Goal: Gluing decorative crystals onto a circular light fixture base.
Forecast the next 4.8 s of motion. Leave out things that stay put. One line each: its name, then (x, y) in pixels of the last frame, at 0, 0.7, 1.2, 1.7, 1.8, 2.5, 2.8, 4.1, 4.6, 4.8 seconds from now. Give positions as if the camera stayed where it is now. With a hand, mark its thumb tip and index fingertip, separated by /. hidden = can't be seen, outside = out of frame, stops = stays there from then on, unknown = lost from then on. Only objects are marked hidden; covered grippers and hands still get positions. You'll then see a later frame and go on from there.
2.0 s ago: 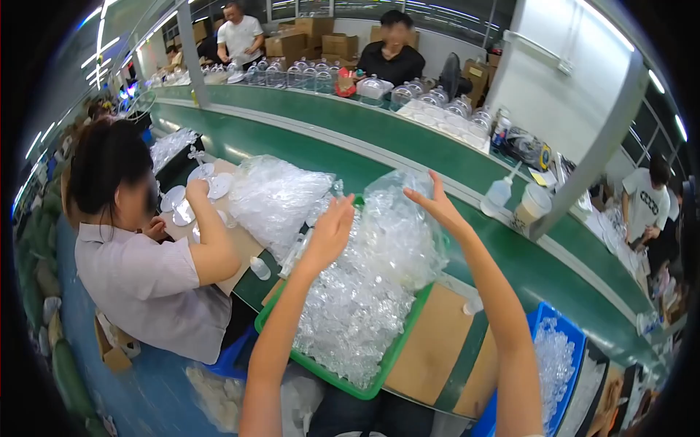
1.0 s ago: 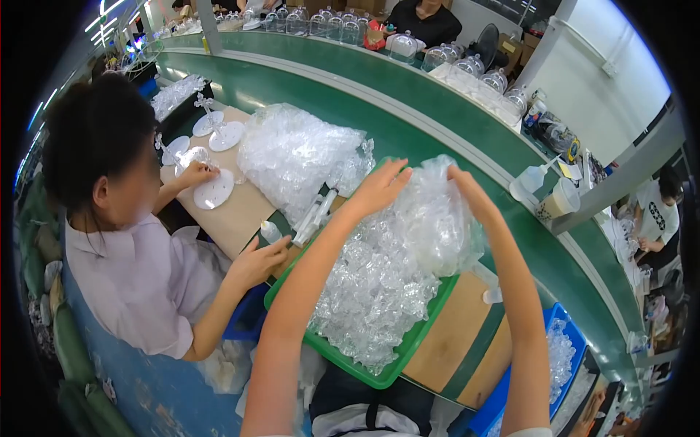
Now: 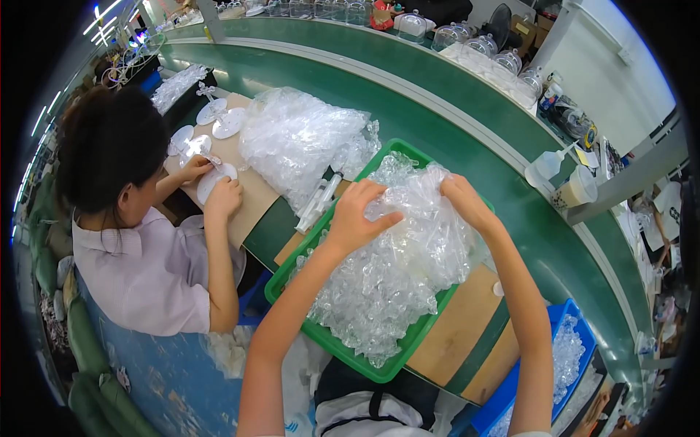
clear plastic bag: (429, 224) (431, 220) (428, 219) (428, 220) (430, 219) (434, 215) (455, 206) (489, 208) (449, 186) (453, 189)
left hand: (402, 218)/(385, 192) (383, 278)/(384, 258) (381, 329)/(387, 316) (385, 358)/(395, 340) (378, 346)/(383, 318) (344, 289)/(345, 258) (377, 259)/(371, 213) (419, 211)/(422, 191) (445, 202)/(426, 146) (438, 191)/(422, 160)
right hand: (436, 183)/(432, 193) (440, 172)/(439, 183) (441, 175)/(438, 184) (442, 174)/(438, 182) (444, 175)/(439, 181) (456, 166)/(447, 169) (487, 159)/(466, 158) (533, 164)/(510, 159) (461, 126)/(440, 133) (457, 147)/(448, 138)

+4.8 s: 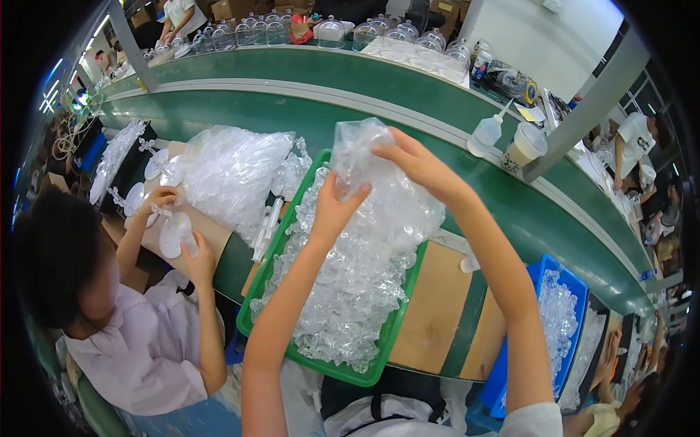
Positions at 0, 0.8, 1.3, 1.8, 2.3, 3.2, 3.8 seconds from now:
clear plastic bag: (381, 186) (381, 180) (384, 184) (384, 175) (409, 180) (402, 180) (385, 126)
left hand: (372, 190)/(351, 164) (360, 164)/(348, 147) (377, 168)/(364, 162) (376, 155)/(366, 151) (414, 158)/(406, 134) (387, 176)/(388, 163) (358, 150)/(357, 143)
right hand: (378, 143)/(369, 136) (422, 159)/(414, 161) (414, 178)/(400, 176) (416, 151)/(406, 158) (414, 161)/(401, 159) (430, 180)/(425, 170) (423, 174)/(414, 166)

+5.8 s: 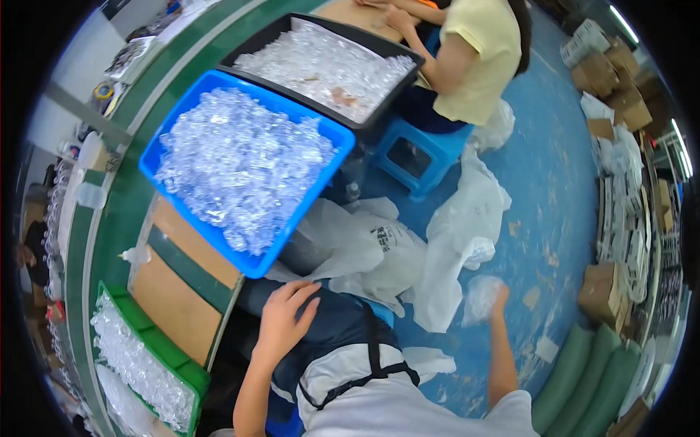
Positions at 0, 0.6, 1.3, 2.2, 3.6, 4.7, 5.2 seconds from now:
clear plastic bag: (481, 298) hidden hidden hidden (344, 250) (438, 283) (445, 295)
white sack with black print: (355, 249) (349, 245) (344, 249) (350, 246) (332, 266) (345, 252) (341, 254)
left hand: (310, 305)/(313, 291) (330, 284)/(330, 268) (328, 273)/(327, 255) (336, 277)/(337, 261) (314, 301)/(315, 301) (314, 303)/(315, 297) (314, 298)/(317, 292)
right hand: (478, 285)/(478, 283) (368, 297)/(366, 290) (384, 272)/(374, 267) (410, 256)/(404, 244) (343, 231)/(332, 235) (403, 271)/(400, 258) (415, 291)/(413, 277)

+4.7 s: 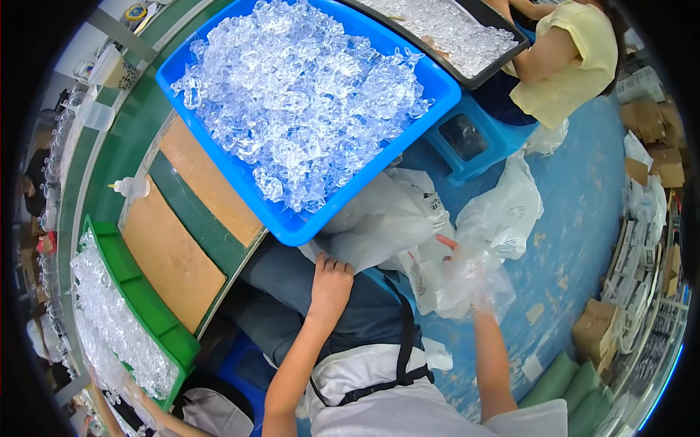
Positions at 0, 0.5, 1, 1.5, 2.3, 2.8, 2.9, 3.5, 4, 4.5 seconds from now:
clear plastic bag: (475, 282) (479, 296) (420, 300) (417, 303) (428, 308) (462, 352) (450, 372) (403, 401) hidden hidden
white sack with blue print: (501, 213) (501, 213) (509, 238) (513, 254) (520, 277) stops
small white plastic sack: (436, 354) (436, 354) (436, 354) (436, 354) (436, 354) (436, 354) (436, 354) (436, 354) (419, 351) (405, 353)
left hand: (338, 277)/(340, 270) (339, 272)/(343, 265) (351, 266)/(354, 251) (427, 293)/(432, 283) (414, 297)/(417, 285) (346, 312)/(352, 300) (337, 309)/(342, 295) (235, 358)/(234, 344) (241, 351)/(237, 334) (255, 341)/(254, 328)
right hand: (442, 260)/(440, 245) (448, 285)/(449, 268) (433, 292)/(441, 277) (425, 295)/(429, 278) (439, 303)/(444, 286) (471, 349)/(466, 344) (453, 370)/(456, 357) (404, 400)/(392, 389) (432, 339)/(439, 329) (405, 377)/(407, 357)

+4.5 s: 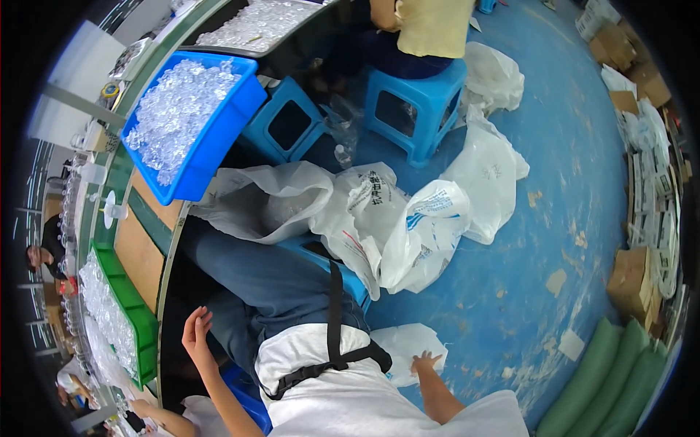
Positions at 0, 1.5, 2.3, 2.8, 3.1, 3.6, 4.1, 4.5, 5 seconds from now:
white round base with clear stem: (110, 209) (110, 209) (121, 205) (122, 268) (122, 268) (147, 254) (159, 243) stops
large clear crystal ornament: hidden hidden hidden (95, 323) (105, 283) (145, 258) (141, 259) stops
left hand: (196, 319)/(198, 309) (129, 344)/(119, 332) (122, 326)/(109, 320) (109, 328)/(94, 324) (129, 295)/(108, 291) (161, 272)/(143, 269) (181, 266)/(167, 267) (183, 266)/(167, 264) (178, 269)/(160, 261)
right hand: (409, 378)/(411, 356) (106, 158)/(103, 147) (95, 175)/(91, 175) (92, 272)/(101, 271) (112, 279)/(117, 276) (153, 253)/(155, 244) (149, 256)/(151, 246) (151, 263)/(149, 252) (152, 264)/(153, 252)

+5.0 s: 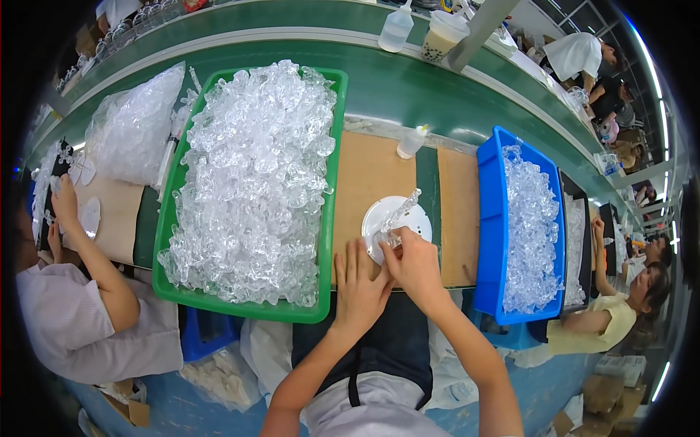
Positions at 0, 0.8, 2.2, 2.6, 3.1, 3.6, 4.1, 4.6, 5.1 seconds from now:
large clear crystal ornament: (386, 238) (384, 238) (404, 232) (389, 226) stops
small clear crystal ornament: hidden hidden hidden hidden (523, 182) (412, 236) (400, 237) stops
small glue bottle with yellow tip: (412, 142) (412, 142) (412, 142) (412, 142) (412, 142) (412, 142) (412, 142) (448, 255) (423, 278)
left hand: (388, 281)/(388, 252) (379, 257)/(368, 230) (384, 252)/(373, 226) (383, 276)/(375, 244) (379, 278)/(381, 254) (390, 263)/(394, 246) (390, 255)/(390, 236) (386, 252)/(389, 231) (385, 251)/(390, 231)
right hand: (382, 244)/(395, 239) (383, 243)/(396, 236) (389, 244)/(402, 238) (394, 247)/(406, 219) (515, 188)/(522, 184) (415, 236)/(422, 232) (412, 195)/(435, 177) (430, 262)/(444, 248) (412, 291)/(426, 284)

